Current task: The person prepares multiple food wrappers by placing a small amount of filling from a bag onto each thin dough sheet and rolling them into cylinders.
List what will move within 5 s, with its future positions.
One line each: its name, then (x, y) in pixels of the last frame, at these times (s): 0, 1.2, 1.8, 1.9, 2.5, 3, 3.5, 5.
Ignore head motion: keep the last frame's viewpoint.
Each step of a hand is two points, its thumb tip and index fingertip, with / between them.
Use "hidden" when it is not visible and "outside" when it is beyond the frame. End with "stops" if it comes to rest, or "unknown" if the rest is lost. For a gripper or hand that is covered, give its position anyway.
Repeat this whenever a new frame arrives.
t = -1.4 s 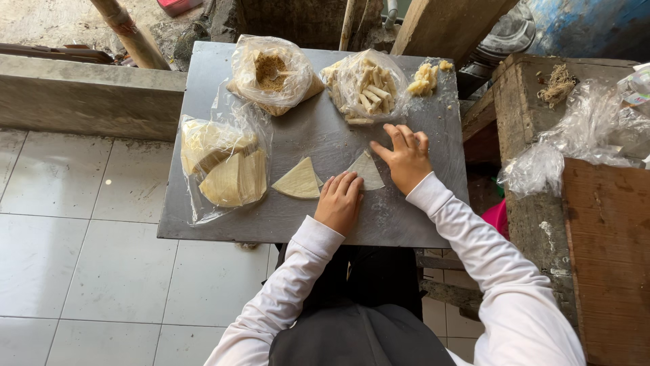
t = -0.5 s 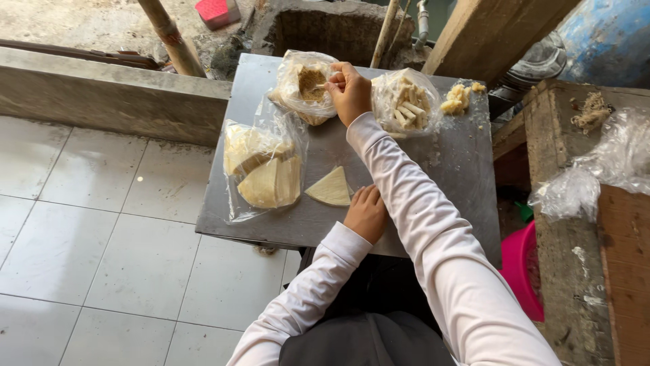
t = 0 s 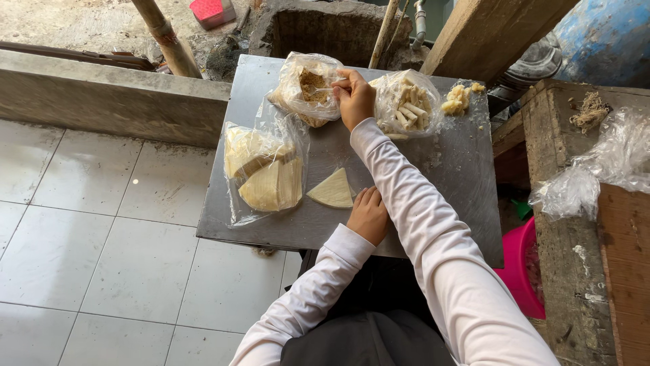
clear plastic spoon: (327, 88) (404, 182) (407, 142) (371, 109) hidden hidden hidden hidden
left hand: (386, 212)/(385, 192) (369, 185)/(369, 170) (368, 185)/(369, 166) (369, 187)/(369, 167) (380, 188)/(383, 168) (389, 185)/(393, 169) (392, 194)/(397, 171) (392, 180)/(386, 160)
right hand: (335, 87)/(338, 72) (426, 184)/(428, 172) (433, 149)/(441, 136) (399, 114)/(406, 102) (411, 164)/(419, 146) (414, 193)/(418, 175) (403, 190)/(407, 170) (395, 181)/(405, 157)

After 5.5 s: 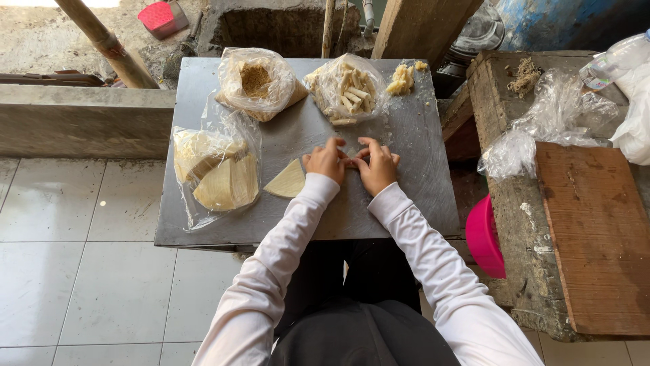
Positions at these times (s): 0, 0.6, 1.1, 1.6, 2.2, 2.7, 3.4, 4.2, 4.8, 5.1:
thin dough wrapper: (351, 160) (351, 148) (349, 144) hidden hidden hidden hidden hidden hidden hidden
thin dough wrapper: hidden hidden hidden (293, 176) (285, 181) (319, 146) (351, 170) stops
left hand: (345, 158)/(341, 144) (346, 143)/(331, 122) (304, 154)/(296, 136) (279, 185)/(270, 163) (265, 177)/(258, 165) (286, 174)/(282, 179) (341, 182)/(333, 165) (339, 180)/(333, 166) (343, 184)/(335, 168) (341, 187)/(334, 175)
right hand: (355, 158)/(360, 138) (355, 141)/(372, 118) (368, 155)/(357, 123) (369, 87)/(371, 69) (288, 187)/(279, 166) (332, 142)/(331, 124) (372, 161)/(352, 148) (360, 160)/(347, 150) (270, 88)/(281, 65) (268, 79)/(273, 62)

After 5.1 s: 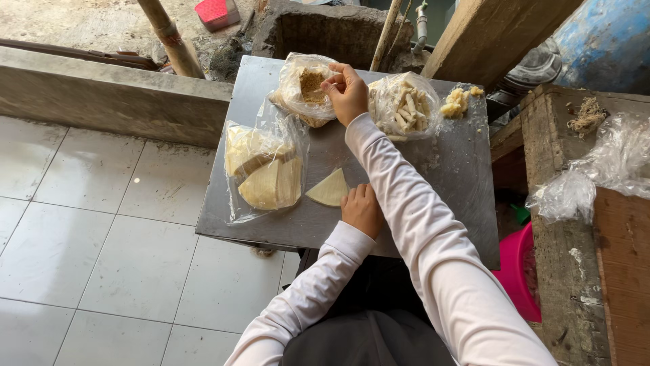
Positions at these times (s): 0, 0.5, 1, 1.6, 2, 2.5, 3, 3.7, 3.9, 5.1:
clear plastic spoon: (321, 90) (326, 89) (326, 89) (374, 129) (403, 184) (406, 190) (357, 99) hidden hidden hidden
left hand: (379, 201)/(374, 188) (382, 202)/(376, 183) (378, 202)/(375, 185) (380, 198)/(376, 179) (378, 191)/(369, 170) (376, 188)/(368, 167) (375, 190)/(374, 170) (387, 190)/(383, 167) (389, 191)/(384, 167) (388, 189)/(386, 171)
right hand: (323, 84)/(329, 68) (334, 74)/(331, 58) (346, 77)/(344, 65) (411, 123)/(406, 112) (432, 180)/(427, 168) (433, 191)/(430, 173) (386, 89)/(381, 75) (412, 196)/(420, 177) (411, 194)/(416, 176) (394, 189)/(400, 160)

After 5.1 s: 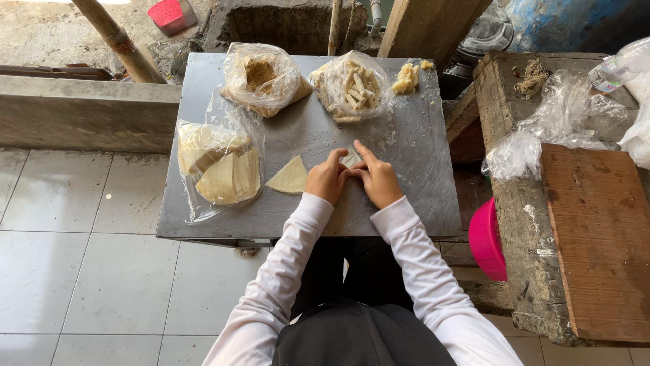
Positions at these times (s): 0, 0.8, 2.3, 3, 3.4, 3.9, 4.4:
thin dough wrapper: (351, 161) (349, 158) (346, 142) hidden hidden hidden hidden
thin dough wrapper: hidden hidden hidden (287, 176) (297, 169) (339, 162) (348, 165)
left hand: (349, 171)/(344, 153) (349, 163)/(338, 148) (323, 155)/(317, 133) (278, 181)/(273, 161) (285, 179)/(275, 156) (338, 170)/(333, 155) (334, 170)/(337, 153)
right hand: (355, 170)/(357, 140) (355, 164)/(358, 138) (350, 141)/(348, 123) (290, 189)/(282, 159) (307, 163)/(305, 140) (348, 169)/(351, 143) (348, 183)/(357, 152)

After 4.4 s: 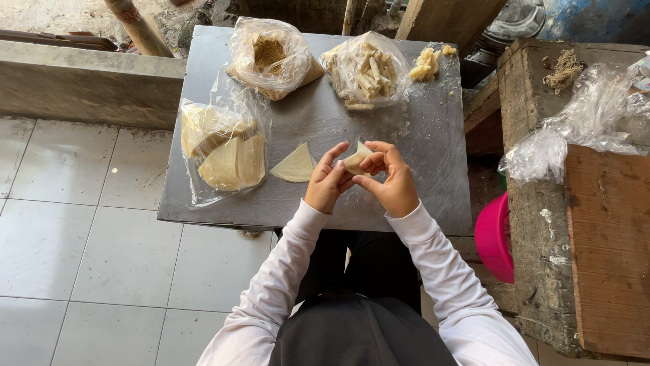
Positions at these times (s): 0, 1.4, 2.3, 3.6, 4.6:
clear plastic spoon: (276, 64) hidden hidden (275, 60) (316, 63)
left hand: (343, 163)/(346, 145) (298, 169)/(299, 145) (354, 177)/(362, 165) (355, 177)/(351, 164) (352, 172)/(351, 156)
right hand: (356, 178)/(368, 146) (363, 168)/(353, 151) (376, 141)/(368, 125) (282, 46)/(280, 47) (351, 59)/(342, 58)

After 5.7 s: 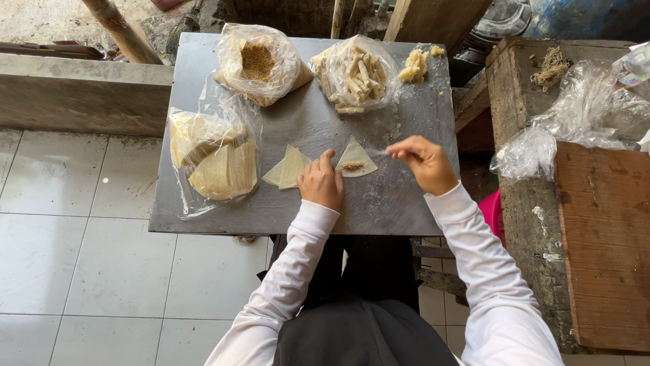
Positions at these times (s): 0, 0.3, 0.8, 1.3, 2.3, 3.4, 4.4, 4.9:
clear plastic spoon: (377, 153) (289, 74) (276, 72) (264, 70) (264, 70) hidden hidden hidden
thin dough wrapper: (354, 160) (354, 160) (354, 160) (358, 159) (355, 151) (352, 148) (351, 143) (349, 139)
left hand: (338, 170)/(332, 152) (342, 171)/(336, 151) (342, 171)/(336, 148) (349, 166)/(348, 145) (350, 163)/(355, 146) (352, 153)/(346, 133) (347, 139)/(335, 114) (312, 147)/(301, 128)
right hand: (396, 153)/(388, 150) (313, 70)/(301, 67) (361, 134)/(370, 122) (370, 165)/(375, 162) (358, 173)/(356, 160) (356, 156)/(362, 150) (355, 138)/(368, 124) (357, 145)/(356, 138)

